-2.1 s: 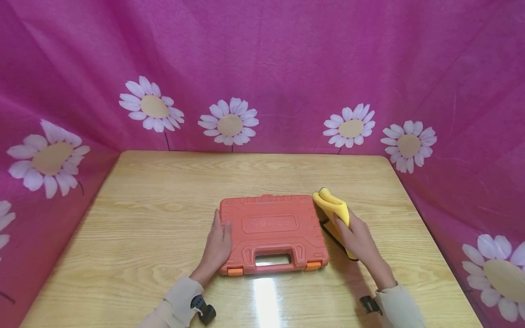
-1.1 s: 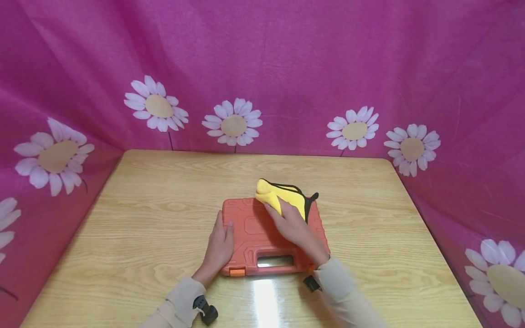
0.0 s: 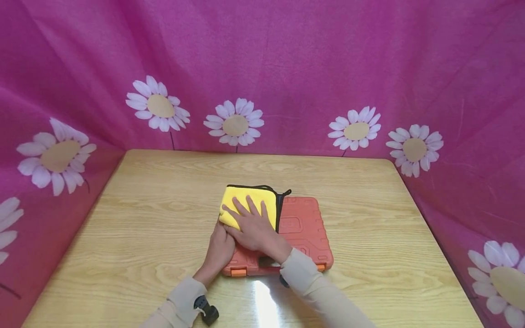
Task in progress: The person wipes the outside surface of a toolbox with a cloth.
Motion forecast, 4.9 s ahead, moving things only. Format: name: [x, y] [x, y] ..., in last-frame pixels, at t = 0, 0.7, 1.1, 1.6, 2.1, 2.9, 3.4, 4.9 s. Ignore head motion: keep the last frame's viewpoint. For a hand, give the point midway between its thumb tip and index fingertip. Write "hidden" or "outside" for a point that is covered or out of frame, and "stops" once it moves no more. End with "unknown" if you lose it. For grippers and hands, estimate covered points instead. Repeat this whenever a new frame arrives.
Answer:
yellow cloth with black trim: [250, 209] [258, 208] [268, 208] [281, 207] [292, 207] [308, 209] [307, 212] [254, 216]

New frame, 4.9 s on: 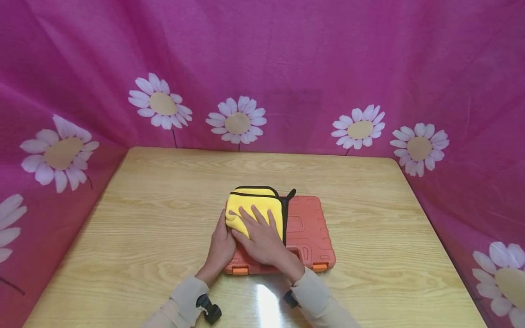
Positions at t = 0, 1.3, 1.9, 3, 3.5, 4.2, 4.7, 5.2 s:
yellow cloth with black trim: [256, 215] [257, 231] hidden [309, 227] [323, 227] [324, 226] [326, 226] [321, 220]
right hand: [237, 219] [236, 238] unknown

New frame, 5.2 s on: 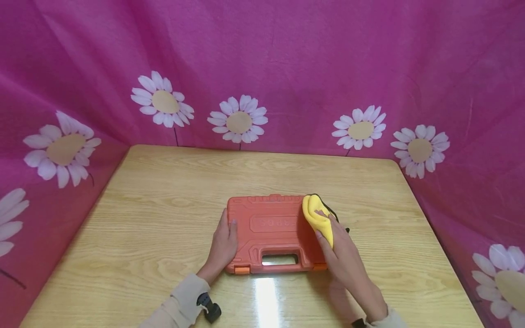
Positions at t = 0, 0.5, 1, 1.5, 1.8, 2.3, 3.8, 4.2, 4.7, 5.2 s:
yellow cloth with black trim: [321, 220] [271, 245] [262, 267] [272, 262] [277, 261] [291, 262] [326, 263] [334, 260] [361, 257] [380, 239]
right hand: [316, 221] [261, 256] [242, 291] [251, 285] [258, 283] [274, 282] [316, 281] [336, 262] [367, 245] [393, 224]

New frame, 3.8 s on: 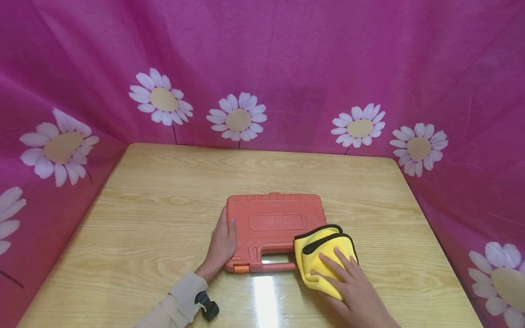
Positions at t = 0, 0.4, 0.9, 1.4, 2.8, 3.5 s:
yellow cloth with black trim: [326, 261] [334, 258] [360, 255] [379, 237] [374, 234] hidden
right hand: [315, 279] [335, 260] [366, 243] [391, 222] [371, 227] unknown

